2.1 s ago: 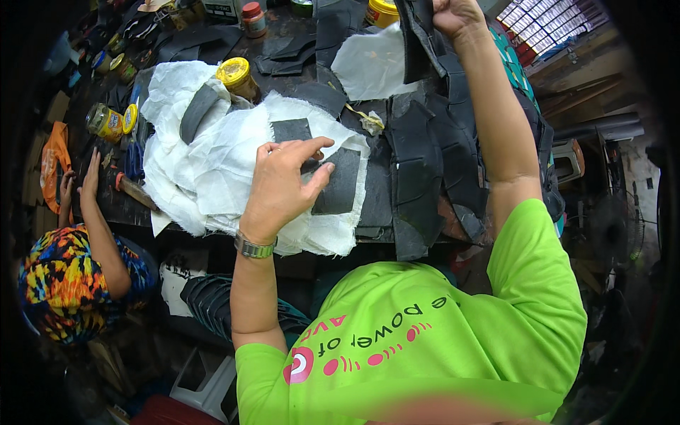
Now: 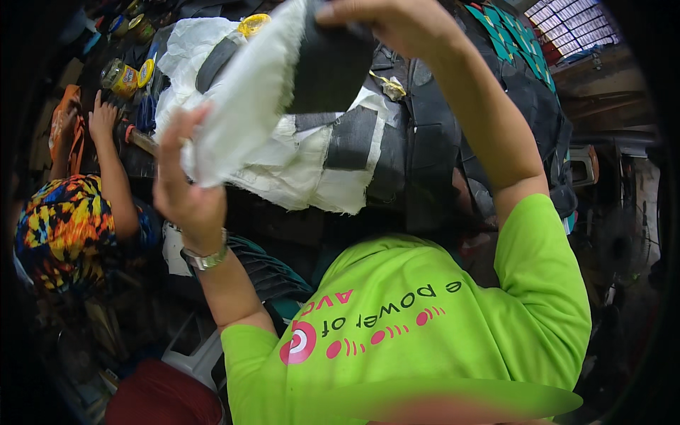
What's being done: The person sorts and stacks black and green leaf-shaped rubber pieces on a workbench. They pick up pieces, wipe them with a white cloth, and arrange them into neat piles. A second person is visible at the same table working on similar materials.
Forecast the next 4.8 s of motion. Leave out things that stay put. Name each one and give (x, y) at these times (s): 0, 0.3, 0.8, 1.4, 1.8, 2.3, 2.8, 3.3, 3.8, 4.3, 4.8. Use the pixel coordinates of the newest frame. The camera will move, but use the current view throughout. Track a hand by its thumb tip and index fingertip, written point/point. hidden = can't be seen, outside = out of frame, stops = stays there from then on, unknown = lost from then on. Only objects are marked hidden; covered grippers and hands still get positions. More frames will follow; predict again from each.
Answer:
white cloth with black patch: (278, 85) (234, 112) (266, 111) (193, 113) (115, 175) (254, 120) (273, 113) (276, 125) (278, 125) (273, 125) (282, 125)
white cloth with curved black strip: (200, 53) (200, 53) (200, 53) (200, 53) (200, 53) (200, 53) (200, 53) (200, 53) (200, 53) (200, 53) (190, 62)
white lining cloth with black piece: hidden hidden hidden (304, 90) (304, 93) (332, 25) hidden hidden hidden hidden hidden
left hand: (223, 143)/(194, 109) (151, 143)/(130, 113) (289, 174)/(262, 140) (179, 140)/(154, 128) (113, 205)/(104, 199) (287, 140)/(267, 107) (342, 172)/(310, 139) (282, 182)/(266, 159) (250, 176)/(249, 166) (311, 136)/(282, 99) (328, 145)/(305, 106)
right hand: (329, 50)/outside (289, 41)/outside (294, 86)/(260, 39) (281, 20)/outside (325, 67)/(301, 29) outside (310, 103)/(332, 77) (308, 115)/(334, 77) (312, 110)/(339, 75) (334, 96)/(368, 62) (223, 59)/(187, 51)

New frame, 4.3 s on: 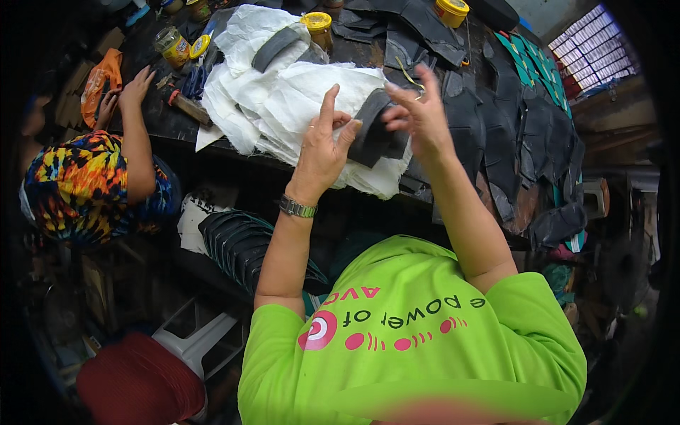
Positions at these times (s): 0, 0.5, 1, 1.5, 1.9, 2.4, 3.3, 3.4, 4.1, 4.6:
white cloth with curved black strip: (260, 37) (250, 40) (252, 42) (297, 84) (326, 113) (338, 109) stops
black shoe upper: (463, 127) (463, 127) (463, 127) (463, 127) (463, 127) (463, 127) (486, 119) (490, 113) (386, 9) (386, 15)
left hand: (361, 121)/(337, 87) (372, 135)/(358, 95) (336, 112)/(322, 85) (289, 93)/(268, 87) (226, 105)/(240, 91) (379, 169)/(383, 161) (415, 188)/(416, 163) (406, 189)/(407, 166) (393, 227)/(396, 213) (400, 232)/(401, 224)
right hand: (385, 90)/(413, 69) (281, 45)/(249, 30) outside unknown

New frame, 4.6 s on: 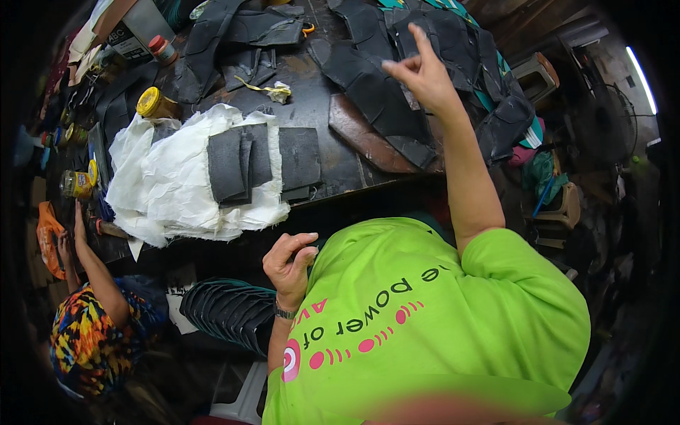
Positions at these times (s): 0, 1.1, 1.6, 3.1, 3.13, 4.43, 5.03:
black shoe upper: (377, 96) outside (243, 9) hidden hidden hidden hidden
black shoe upper: (370, 30) (370, 30) (370, 30) (214, 22) (214, 22) (226, 8) hidden
black shoe upper: (446, 48) (446, 48) (446, 48) (446, 48) (446, 48) (403, 43) outside
left hand: (312, 243)/(312, 234) (331, 226)/(327, 217) (309, 231)/(309, 221) (301, 245)/(296, 234) (300, 245)/(295, 234) (190, 19)/(168, 22) (224, 34)/(203, 7)
right hand: (380, 69)/(408, 29) outside (271, 3)/outside (203, 20)/outside (204, 19)/outside (396, 20)/(407, 8) outside

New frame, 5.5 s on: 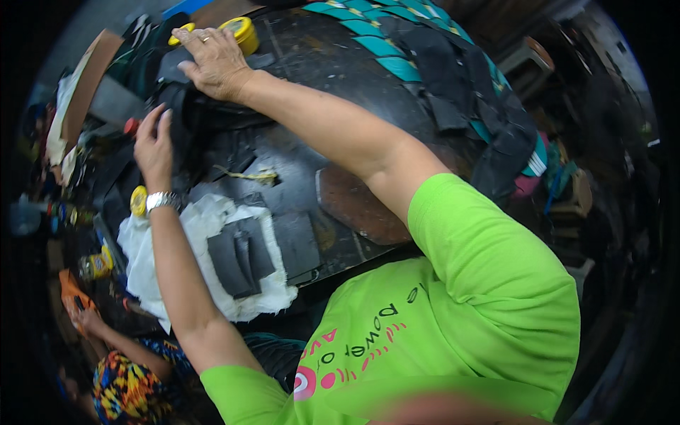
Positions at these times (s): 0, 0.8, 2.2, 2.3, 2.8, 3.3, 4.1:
black shoe upper: (441, 80) (421, 78) (382, 90) (381, 87) (364, 84) (312, 127) (380, 183)
black shoe upper: hidden hidden (428, 76) (428, 76) (428, 76) (415, 59) (438, 143)
left hand: (166, 113)/(161, 107) (350, 266)/(347, 247) (388, 88)/(344, 83) (392, 80)/(346, 77) (359, 86)/(353, 77) (320, 141)/(305, 120) (364, 175)/(365, 156)
right hand: (183, 67)/(180, 32) (415, 52)/(431, 26) (450, 52)/(471, 32) (453, 51)/(476, 34) (435, 50)/(464, 26) (397, 61)/(423, 32) (419, 131)/(445, 91)

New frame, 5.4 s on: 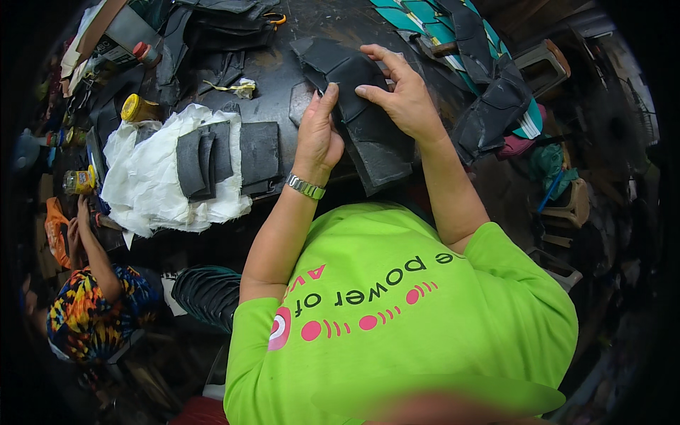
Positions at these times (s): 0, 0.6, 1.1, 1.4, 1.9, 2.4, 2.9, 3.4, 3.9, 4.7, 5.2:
white cloth with curved black strip: (168, 168) (168, 168) (168, 168) (168, 168) (168, 168) (168, 168) (164, 249) (155, 198) (175, 170) (177, 164) (177, 164)
black shoe upper: (356, 115) (335, 31) outside (181, 12) (176, 38) hidden hidden hidden hidden (188, 3) (188, 3)
black shoe upper: (361, 101) (342, 21) outside (185, 6) (180, 32) hidden hidden hidden hidden outside outside
left hand: (333, 86)/(339, 74) (333, 104)/(331, 83) (351, 129)/(354, 112) (357, 133)/(356, 115) (361, 138)/(359, 119) (170, 233)/(155, 243) (161, 257)/(154, 252) (138, 195)/(129, 175) (198, 169)/(176, 147) (181, 136)/(174, 122) (353, 152)/(358, 129)
right hand: (359, 91)/(366, 50) (360, 44)/outside outside outside (187, 7)/outside (170, 193)/(132, 185) (179, 179)/(147, 156) (191, 217)/(168, 137) (208, 142)/(200, 92) (509, 40)/(519, 21) (448, 23)/(481, 7)

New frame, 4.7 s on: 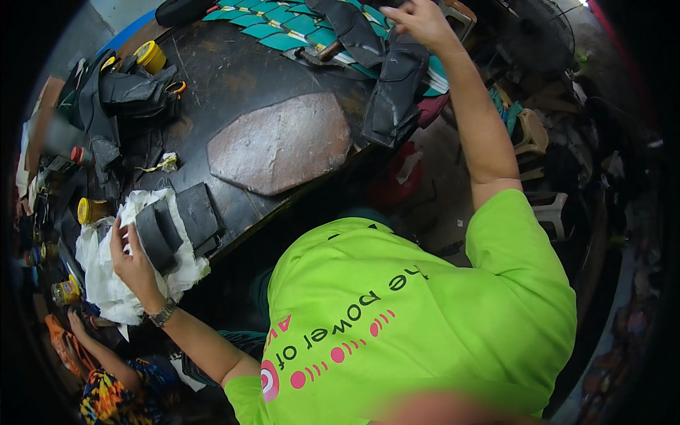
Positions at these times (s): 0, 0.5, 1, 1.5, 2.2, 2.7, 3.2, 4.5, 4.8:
black shoe upper: (353, 30) (349, 31) (356, 34) (253, 115) (161, 114) (99, 77) (111, 74) (127, 54) (127, 54)
left hand: (130, 224)/(122, 213) (273, 183)/(270, 160) (250, 185)/(249, 173) (221, 152)/(221, 134) (185, 146)/(162, 123) (84, 79)/(79, 94) (97, 77)/(84, 102) (387, 87)/(364, 65) (404, 86)/(379, 75)
right hand: (380, 12)/outside (331, 24)/outside (329, 11)/outside (240, 99)/(238, 45) (272, 100)/(270, 76) (267, 123)/(263, 91) (266, 127)/(258, 99) (401, 61)/(415, 35) (447, 84)/(471, 66)

